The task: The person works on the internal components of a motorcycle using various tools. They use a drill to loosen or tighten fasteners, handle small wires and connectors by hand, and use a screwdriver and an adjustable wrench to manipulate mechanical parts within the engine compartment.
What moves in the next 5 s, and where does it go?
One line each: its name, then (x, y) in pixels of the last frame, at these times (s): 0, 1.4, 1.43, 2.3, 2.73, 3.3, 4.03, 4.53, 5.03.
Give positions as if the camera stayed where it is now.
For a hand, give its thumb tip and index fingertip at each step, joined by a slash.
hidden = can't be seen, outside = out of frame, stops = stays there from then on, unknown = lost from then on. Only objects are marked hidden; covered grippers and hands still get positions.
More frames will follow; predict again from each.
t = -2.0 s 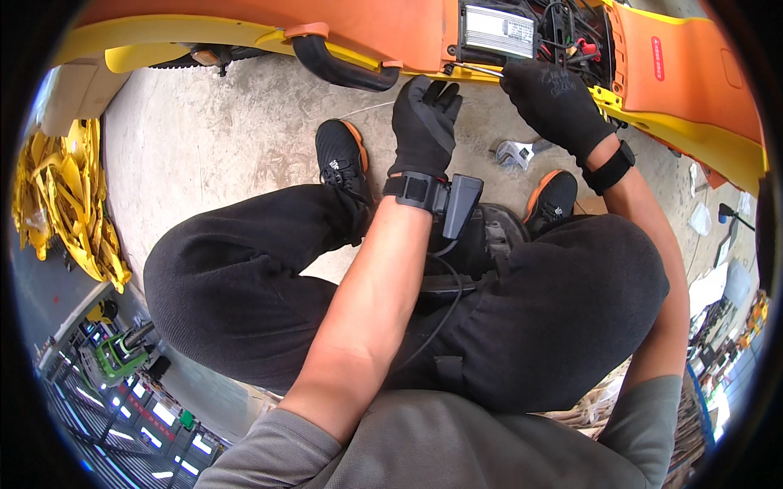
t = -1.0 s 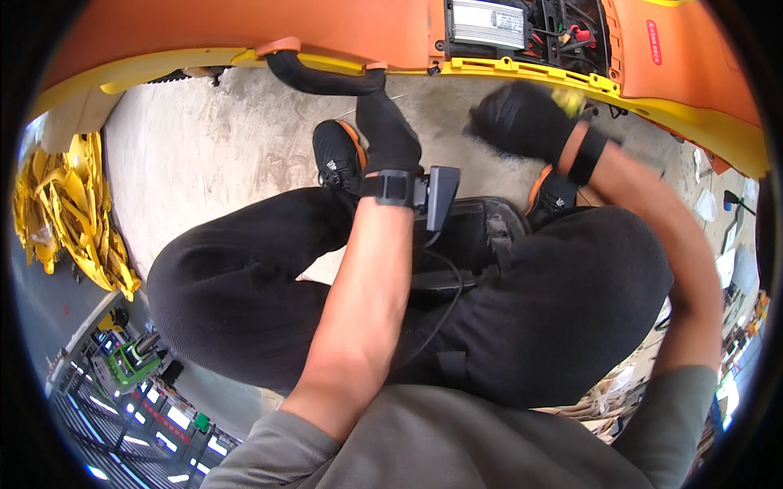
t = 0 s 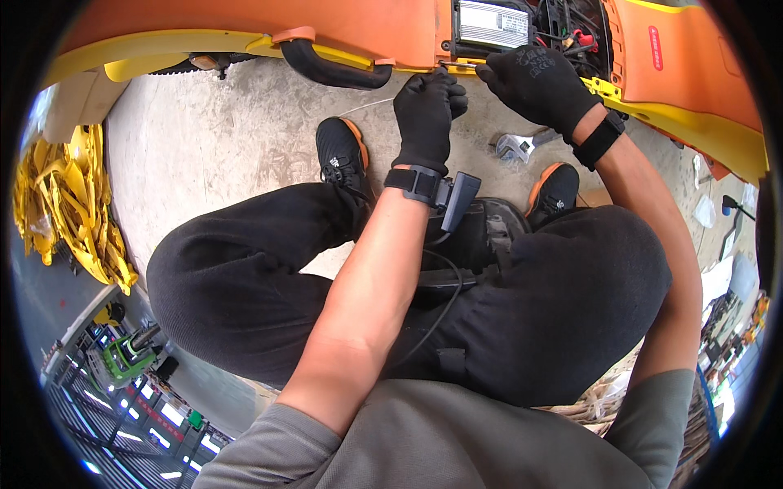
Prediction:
yellow-handled screwdriver: (472, 66) (524, 114) (525, 115) (536, 137) (532, 137) (523, 138) (582, 219) (599, 266) (581, 215)
small dark metal clip: (440, 70) (500, 121) (500, 121) hidden hidden hidden hidden hidden hidden
left hand: (444, 71)/(453, 77) (493, 127)/(495, 132) (496, 131)/(498, 136) (506, 140)/(508, 146) (505, 138)/(506, 144) (501, 144)/(499, 149) (531, 164)/(527, 168) (501, 145)/(492, 149) (498, 148)/(490, 152)
right hand: (485, 69)/(504, 75) (508, 121)/(508, 122) (508, 123)/(508, 124) (520, 144)/(518, 139) (518, 140)/(518, 139) (512, 145)/(510, 144) (575, 215)/(574, 212) (596, 258)/(589, 261) (579, 220)/(580, 219)

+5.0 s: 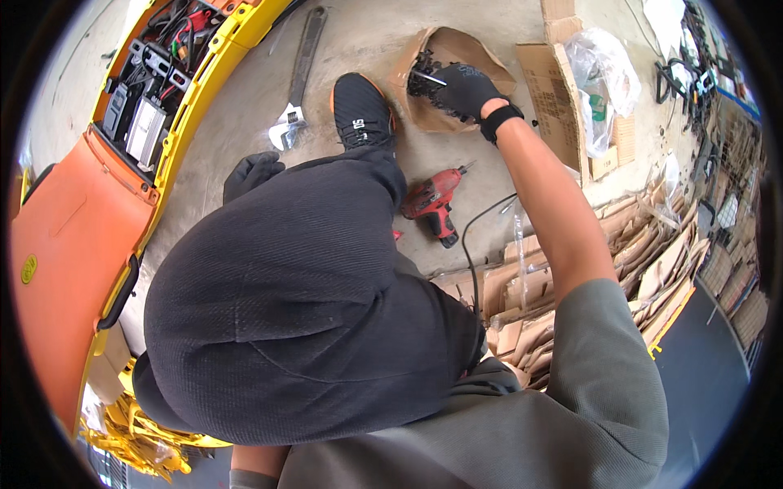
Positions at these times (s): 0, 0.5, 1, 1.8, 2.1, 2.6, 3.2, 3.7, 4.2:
yellow-handled screwdriver: (437, 82) (435, 77) (443, 77) (419, 97) (355, 100) (399, 93) (471, 105) (427, 103) (306, 110)
left hand: (266, 154)/(273, 158) (281, 153)/(285, 157) (276, 152)/(282, 155) (270, 138)/(280, 134) (286, 140)/(295, 116) (281, 137)/(288, 125) (277, 145)/(282, 143) (305, 145)/(306, 137) (295, 131)/(294, 128)
right hand: (438, 90)/(442, 86) (437, 88)/(439, 78) (439, 89)/(446, 82) (387, 110)/(390, 95) (333, 121)/(333, 106) (386, 105)/(387, 93) (449, 104)/(448, 96) (401, 106)/(400, 100) (287, 120)/(296, 124)

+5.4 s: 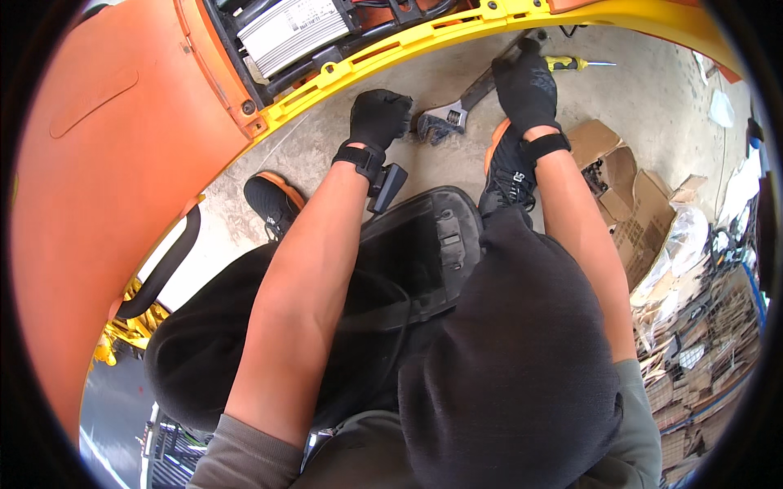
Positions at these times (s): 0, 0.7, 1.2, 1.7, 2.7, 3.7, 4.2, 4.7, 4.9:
large adjustable wrench: (480, 89) (483, 111) (472, 112) (471, 110) (471, 105) (462, 115) (465, 98) (500, 94) (505, 97)
left hand: (407, 103)/(403, 109) (366, 132)/(366, 140) (416, 176)/(408, 184) (419, 176)/(408, 178) (416, 176)/(410, 179) (417, 171)/(409, 176) (412, 166)/(408, 174) (405, 106)/(393, 89) (399, 103)/(394, 99)
right hand: (496, 59)/(514, 47) (517, 112)/(501, 90) (499, 121)/(495, 103) (496, 118)/(491, 102) (494, 114)/(492, 101) (483, 122)/(484, 109) (484, 108)/(487, 95) (516, 122)/(522, 103) (516, 123)/(524, 97)

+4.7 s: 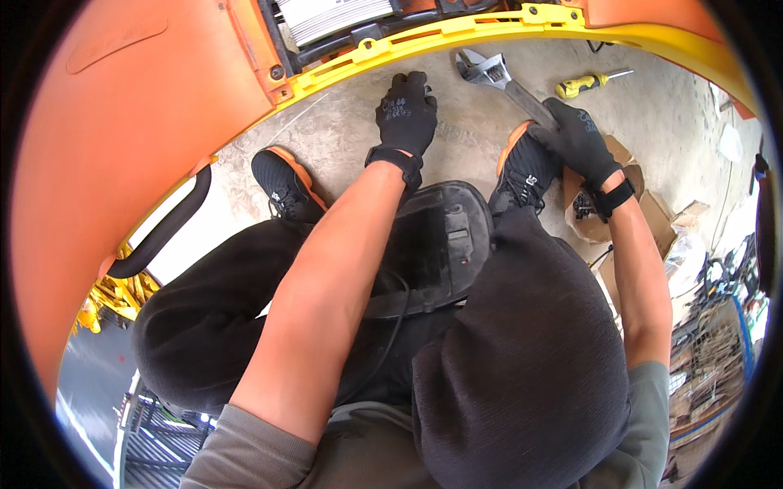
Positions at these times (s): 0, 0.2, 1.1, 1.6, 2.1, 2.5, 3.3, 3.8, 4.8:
large adjustable wrench: (524, 99) (528, 103) (533, 83) (543, 104) stops
long metal screwdriver bit: hidden hidden hidden hidden (553, 271) (549, 250) (553, 255) stops
left hand: (429, 98)/(420, 80) (423, 94)/(418, 90) (479, 122)/(485, 108) (409, 75)/(424, 60) (381, 66)/(391, 49) (375, 89)/(383, 68) (395, 153)/(408, 124) (372, 145)/(386, 121) (367, 127)/(386, 115)
right hand: (536, 129)/(543, 111) (535, 129)/(546, 106) (542, 118)/(553, 101) (534, 285)/(536, 283) (541, 272)/(543, 276) (529, 254)/(526, 256) (567, 240)/(567, 238) (606, 188)/(606, 188) (590, 181)/(596, 175)

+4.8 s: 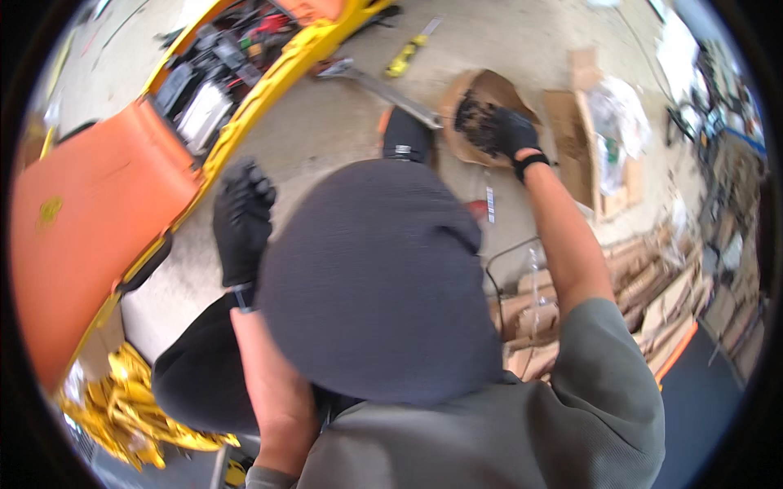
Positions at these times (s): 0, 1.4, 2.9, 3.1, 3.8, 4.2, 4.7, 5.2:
long metal screwdriver bit: (491, 204) hidden hidden hidden hidden (74, 341) (95, 329) (96, 312)
left hand: (235, 171)/(247, 160) (245, 170)/(255, 149) (248, 167)/(259, 159) (233, 162)/(246, 153) (261, 151)/(275, 141) (156, 215)/(161, 183) (132, 239)/(129, 206) (133, 234)/(132, 200)
right hand: (491, 123)/(494, 114) (462, 112)/(464, 109) (486, 134)/(483, 124) (494, 137)/(489, 119) (501, 118)/(498, 107) (105, 165)/(113, 134) (122, 234)/(118, 213) (131, 221)/(116, 210)

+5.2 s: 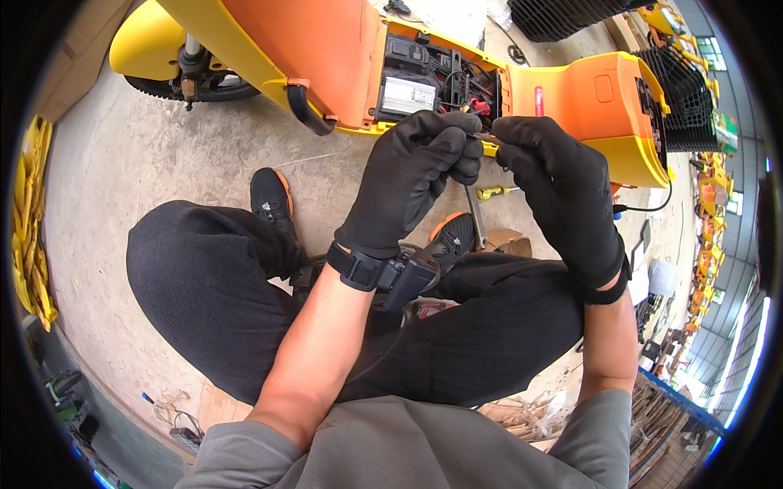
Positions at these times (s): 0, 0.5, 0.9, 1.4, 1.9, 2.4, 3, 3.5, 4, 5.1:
long metal screwdriver bit: (487, 137) (478, 143) (476, 152) (466, 158) (461, 160) (454, 164) (458, 164) (453, 164) (458, 153) hidden
left hand: (453, 130)/(472, 121) (451, 132)/(464, 134) (452, 137)/(461, 140) (448, 142)/(455, 147) (441, 142)/(450, 146) (437, 149)/(446, 155) (438, 148)/(447, 158) (439, 156)/(444, 163) (437, 143)/(446, 149) (422, 136)/(432, 142)
right hand: (510, 153)/(509, 134) (508, 164)/(497, 138) (499, 175)/(494, 146) (492, 173)/(488, 160) (478, 171)/(480, 156) (475, 179)/(466, 157) (470, 172)/(470, 167) (469, 173)/(462, 160) (471, 167)/(476, 150) (456, 166)/(459, 162)

